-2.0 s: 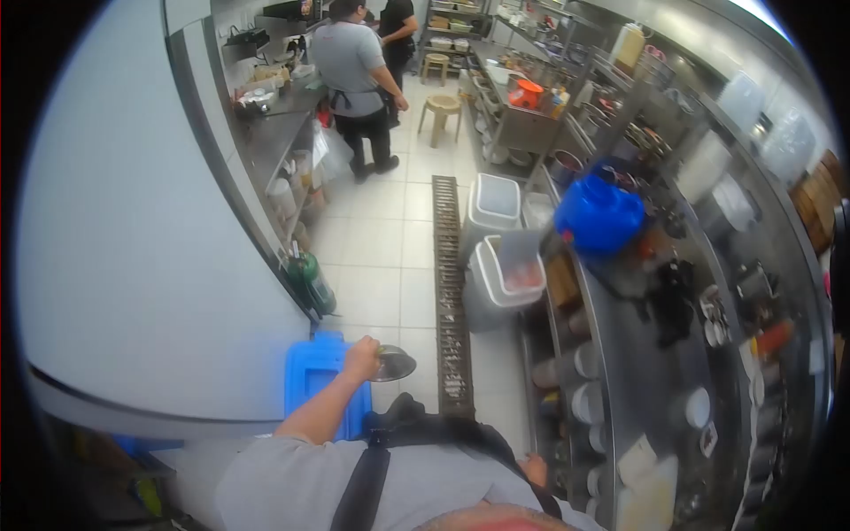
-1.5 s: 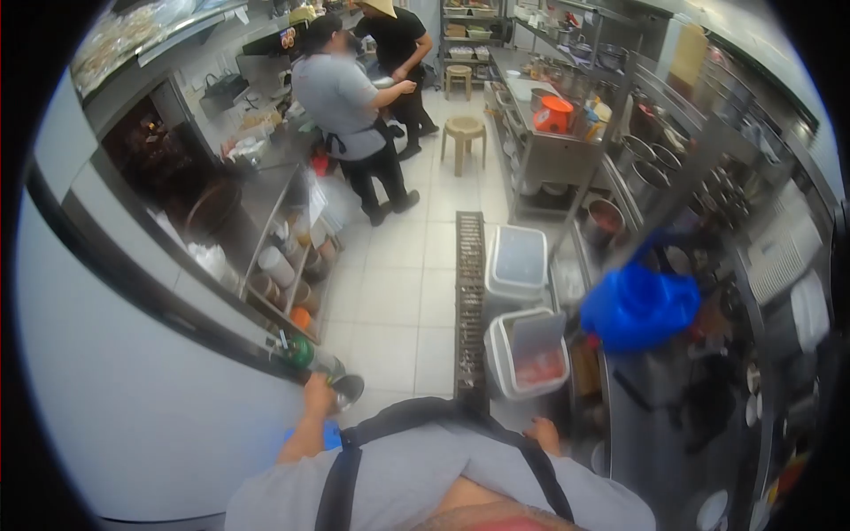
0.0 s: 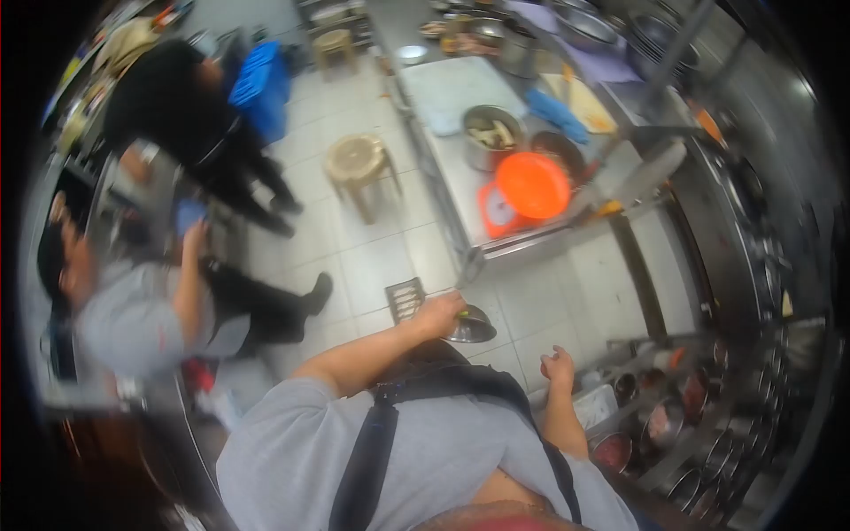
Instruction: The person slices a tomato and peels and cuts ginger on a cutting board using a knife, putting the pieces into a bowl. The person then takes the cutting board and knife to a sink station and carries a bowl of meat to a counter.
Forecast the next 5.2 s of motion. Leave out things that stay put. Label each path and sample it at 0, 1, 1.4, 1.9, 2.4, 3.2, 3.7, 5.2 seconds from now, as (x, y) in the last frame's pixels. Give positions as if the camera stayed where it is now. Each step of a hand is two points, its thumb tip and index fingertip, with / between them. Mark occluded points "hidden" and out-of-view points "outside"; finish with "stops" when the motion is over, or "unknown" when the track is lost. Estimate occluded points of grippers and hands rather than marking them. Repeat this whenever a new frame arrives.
small steel bowl: (469, 325) (680, 252) (686, 194) (596, 114) (589, 140) stops
green chili pepper: (462, 315) (676, 243) (678, 186) (595, 126) (608, 154) (585, 144) stops
red tomato: hidden (669, 339) hidden hidden hidden (601, 86) (598, 81) (581, 87)
chef's knife with orange handle: (567, 88) (567, 88) (567, 88) (567, 88) (567, 88) (567, 88) (566, 88) (583, 81)
left hand: (456, 317)/(461, 309) (678, 243)/(681, 238) (682, 188)/(681, 183) (604, 122)/(600, 127) (613, 147)/(606, 152) (606, 89)/(593, 86) (604, 80)/(592, 84) (584, 90)/(578, 83)
right hand: (544, 360)/(556, 350) (668, 333)/(670, 333) (688, 294)/(691, 294) (701, 218)/(697, 215) (662, 150)/(656, 146) (603, 76)/(594, 79) (578, 75)/(570, 76) (603, 75)/(598, 74)

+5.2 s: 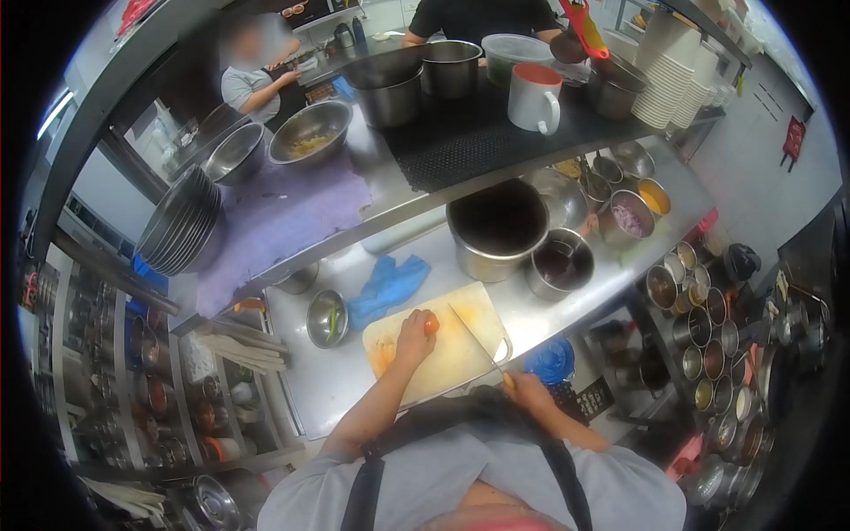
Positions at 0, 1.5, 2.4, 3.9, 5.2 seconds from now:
chef's knife with orange handle: (483, 348) (485, 350) (479, 348) (476, 361) (487, 378)
right hand: (504, 385)/(509, 379) (504, 387)/(509, 379) (506, 377)/(505, 379) (504, 387)/(504, 384) (515, 405)/(516, 403)

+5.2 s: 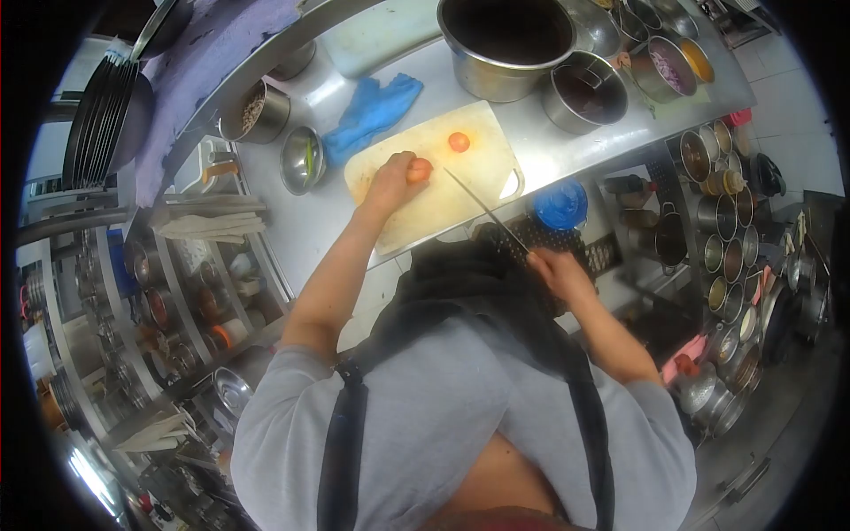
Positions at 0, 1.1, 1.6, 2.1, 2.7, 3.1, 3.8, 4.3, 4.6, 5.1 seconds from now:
chef's knife with orange handle: (494, 218) (454, 200) (460, 207) (442, 199) (433, 201) (462, 190) (466, 195) (464, 193) (471, 193) (469, 214)
left hand: (425, 179)/(416, 157) (420, 182)/(412, 168) (423, 182)/(410, 169) (415, 187)/(402, 173) (412, 198)/(398, 183) (404, 165)/(398, 161) (412, 157)/(414, 155) (412, 162)/(414, 160) (427, 179)/(426, 175) (428, 183)/(428, 181)
right hand: (528, 257)/(528, 253) (481, 231)/(483, 229) (497, 242)/(498, 240) (474, 227)/(473, 221) (468, 230)/(469, 227) (495, 227)/(496, 223) (496, 225)/(499, 220) (490, 221)/(491, 216) (503, 234)/(505, 229) (505, 251)/(506, 250)

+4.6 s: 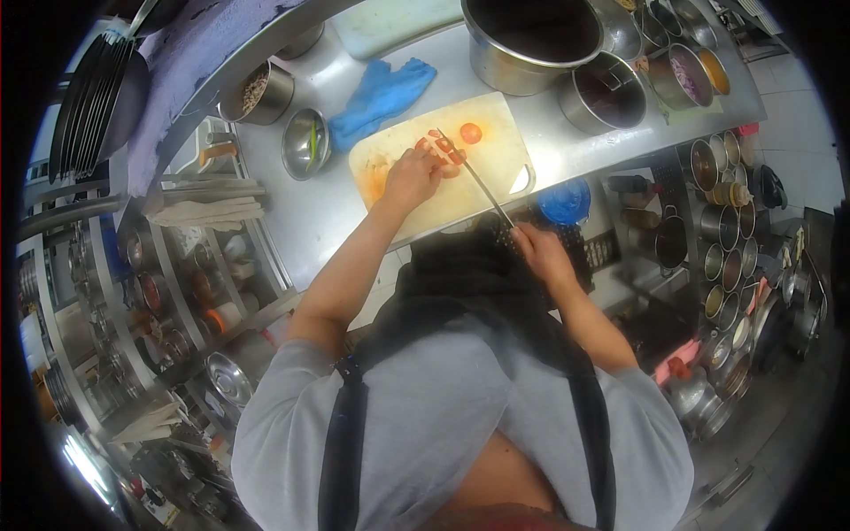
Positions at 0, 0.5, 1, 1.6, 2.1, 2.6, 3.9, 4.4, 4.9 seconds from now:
small steel bowl: (305, 143) (305, 143) (305, 143) (305, 143) (305, 143) (305, 143) (300, 144) (307, 144) (292, 156)
red tomato: (442, 155) (440, 154) (435, 161) (439, 157) (448, 151) (409, 167) (303, 145) (310, 148) (293, 158)
round tomato end slice: (470, 133) (470, 133) (470, 133) (470, 133) (470, 133) (470, 133) (470, 133) (468, 129) (289, 258)
chef's knife with orange handle: (483, 189) (480, 210) (480, 215) (499, 208) (490, 209) (446, 209) (451, 159) (458, 165) (458, 165)
left hand: (438, 170)/(437, 166) (439, 175)/(439, 172) (424, 191)/(422, 183) (423, 182)/(421, 163) (457, 165)/(445, 137) (412, 156)/(404, 145) (344, 153)/(346, 146) (302, 169)/(303, 171) (265, 263)/(267, 250)
right hand: (515, 233)/(516, 227) (516, 251)/(516, 248) (520, 255)/(517, 251) (535, 255)/(537, 249) (498, 246)/(500, 236) (452, 239)/(458, 235) (494, 184)/(492, 167) (460, 132)/(466, 125) (273, 267)/(282, 263)

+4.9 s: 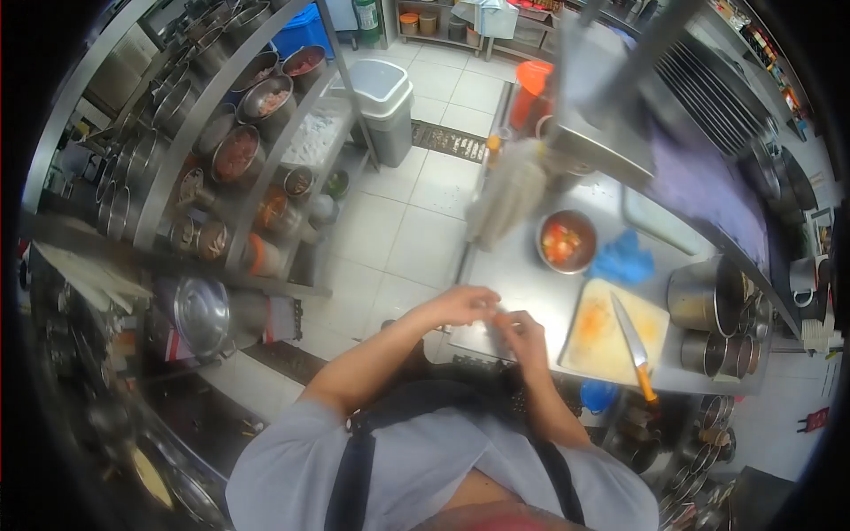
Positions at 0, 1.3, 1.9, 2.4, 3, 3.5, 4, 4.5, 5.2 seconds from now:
left hand: (489, 305)/(491, 293) (378, 91)/(373, 94) (455, 48)/(462, 50) (511, 28)/(510, 31) (621, 49)/(621, 53) (664, 80)/(662, 83) (710, 127)/(707, 128) (782, 190)/(782, 193) (818, 213)/(819, 215)
right hand: (502, 320)/(506, 321) (464, 74)/(468, 81) (534, 38)/(536, 42) (618, 36)/(620, 39) (657, 75)/(657, 80) (700, 124)/(700, 128) (723, 174)/(721, 177) (747, 212)/(746, 212) (763, 244)/(761, 246)

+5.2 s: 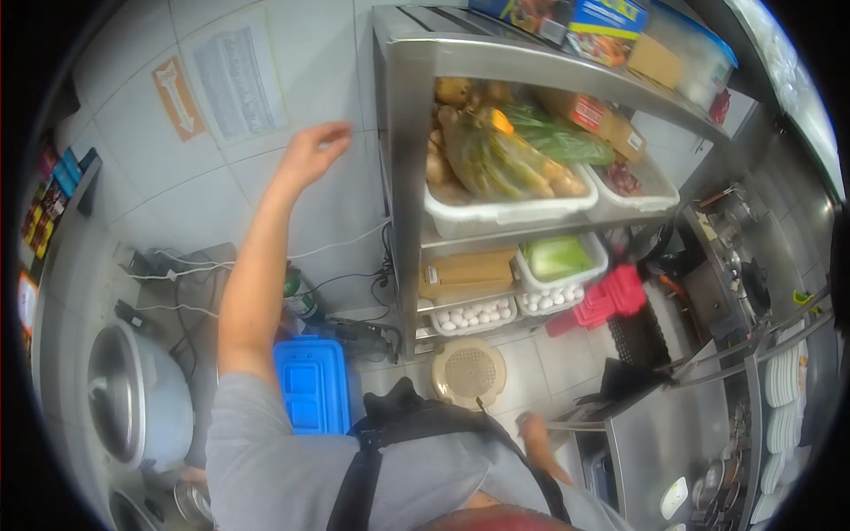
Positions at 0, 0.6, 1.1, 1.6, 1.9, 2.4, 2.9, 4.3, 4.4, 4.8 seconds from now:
cut green and orange squash: (498, 157) (498, 157) (498, 157) (498, 157) (498, 157) (509, 127) (507, 156) stops
knobby piece of ginger: (563, 181) (563, 181) (563, 181) (563, 181) (563, 181) (577, 170) (626, 173) (583, 273) (589, 270) (596, 277)
left hand: (346, 141)/(349, 127) (439, 121)/(449, 113) (452, 103)/(450, 97) (362, 88)/(369, 76) (466, 207)/(488, 168) (541, 145)/(513, 98) (540, 190)/(543, 131) (594, 262)/(593, 246) (596, 257)/(598, 242) (610, 269)/(616, 260)
right hand: (517, 422)/(520, 422) (516, 433)/(519, 433) (514, 396)/(520, 396) (559, 320)/(566, 318) (592, 211)/(604, 193) (575, 154)/(576, 140) (642, 183)/(632, 171) (597, 277)/(597, 287) (603, 272)/(603, 286) (608, 280)/(608, 287)

